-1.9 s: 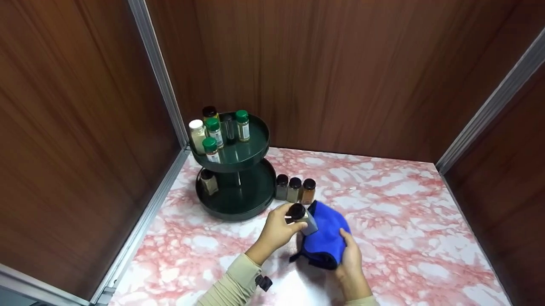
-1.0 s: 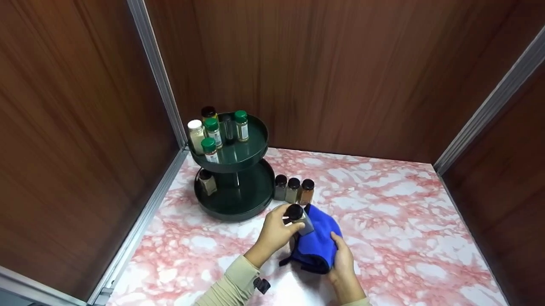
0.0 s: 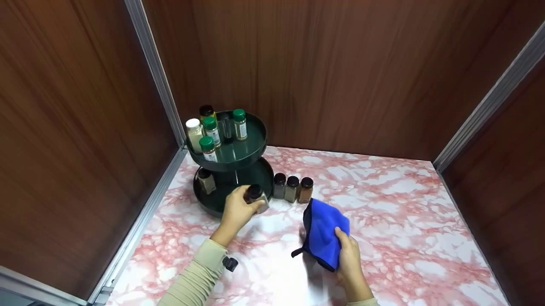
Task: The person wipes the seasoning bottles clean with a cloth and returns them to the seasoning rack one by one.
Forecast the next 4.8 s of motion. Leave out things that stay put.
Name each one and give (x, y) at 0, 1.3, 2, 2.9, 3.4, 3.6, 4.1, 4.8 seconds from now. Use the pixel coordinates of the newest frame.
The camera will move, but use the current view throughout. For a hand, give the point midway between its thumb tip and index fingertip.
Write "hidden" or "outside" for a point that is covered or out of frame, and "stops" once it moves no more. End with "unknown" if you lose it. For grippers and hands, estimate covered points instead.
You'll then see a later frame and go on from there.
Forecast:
blue cleaning cloth: (324, 234) (333, 234) (337, 235) (339, 236) stops
black-capped seasoning bottle: (257, 199) (228, 187) stops
left hand: (264, 193) (235, 181) (236, 181) (231, 180) (242, 180) (250, 180) (269, 175) (279, 179)
right hand: (338, 224) (345, 227) (349, 229) (351, 230) stops

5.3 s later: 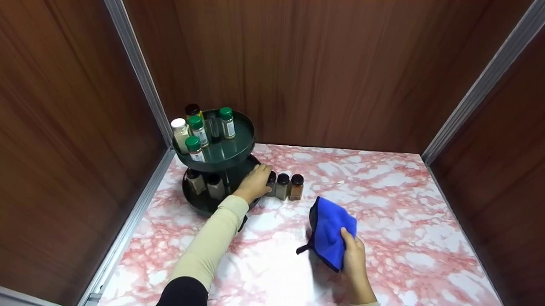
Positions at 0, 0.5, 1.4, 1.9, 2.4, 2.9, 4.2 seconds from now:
blue cleaning cloth: (332, 232) (332, 231) (331, 231) (332, 231) (331, 230) (331, 230) (286, 215)
black-capped seasoning bottle: (271, 184) (272, 184) (271, 179) (272, 186) (279, 207) (283, 222) (279, 226)
left hand: (276, 175) (277, 176) (275, 171) (279, 179) (287, 201) (290, 215) (291, 223)
right hand: (344, 224) (345, 224) (344, 224) (344, 224) (344, 223) (344, 222) (290, 209)

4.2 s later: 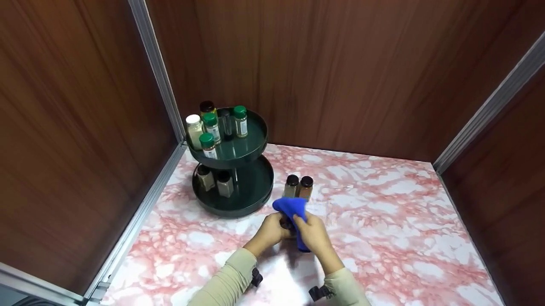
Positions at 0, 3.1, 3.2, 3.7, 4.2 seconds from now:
blue cleaning cloth: (295, 217) (300, 225) (303, 224) (308, 223) (314, 228)
right hand: (299, 211) (309, 226) (310, 226) (315, 217) (322, 220)

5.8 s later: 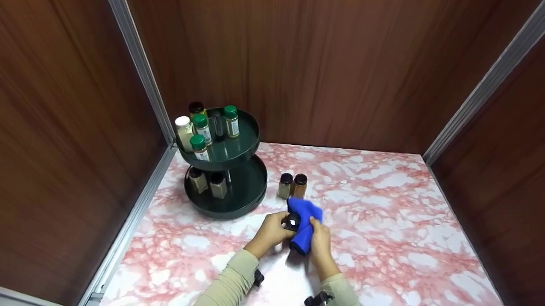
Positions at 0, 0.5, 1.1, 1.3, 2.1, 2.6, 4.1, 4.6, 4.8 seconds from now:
blue cleaning cloth: (305, 224) (311, 233) (316, 221) (314, 218) (310, 223) (308, 230) (310, 232) (315, 229) (317, 228)
right hand: (314, 215) (321, 223) (329, 212) (325, 209) (319, 215) (316, 219) (318, 224) (325, 220) (328, 219)

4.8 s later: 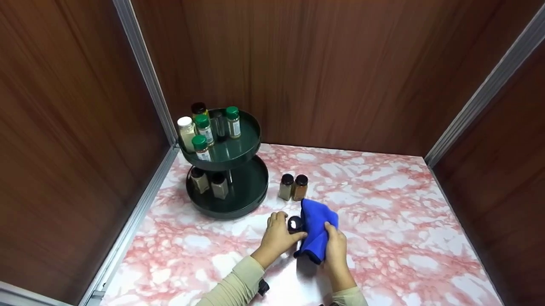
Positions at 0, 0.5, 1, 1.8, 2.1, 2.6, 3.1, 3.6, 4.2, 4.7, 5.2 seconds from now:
blue cleaning cloth: (317, 229) (317, 226) (307, 219) (305, 226) (308, 235) (304, 232) (307, 224) (308, 235) (317, 231) (316, 229) (313, 228)
right hand: (328, 220) (328, 218) (316, 213) (315, 220) (317, 225) (314, 224) (318, 216) (318, 226) (329, 224) (326, 222) (320, 222)

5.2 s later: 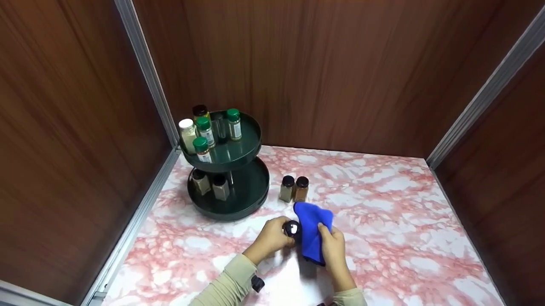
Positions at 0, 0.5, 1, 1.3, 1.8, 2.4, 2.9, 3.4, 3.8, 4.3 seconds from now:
blue cleaning cloth: (313, 229) (301, 224) (307, 230) (302, 227) (306, 225) (309, 231) (303, 233) (314, 236) (313, 232) (309, 234)
black-capped seasoning bottle: (291, 231) (291, 230) (290, 230) (290, 230) (290, 230) (290, 230) (290, 230) (292, 231) (288, 225) (296, 220)
left hand: (297, 231) (295, 232) (296, 232) (295, 231) (295, 231) (295, 232) (295, 230) (297, 231) (295, 223) (302, 216)
right hand: (321, 223) (308, 219) (318, 222) (312, 221) (317, 217) (319, 222) (312, 226) (322, 229) (322, 225) (321, 218)

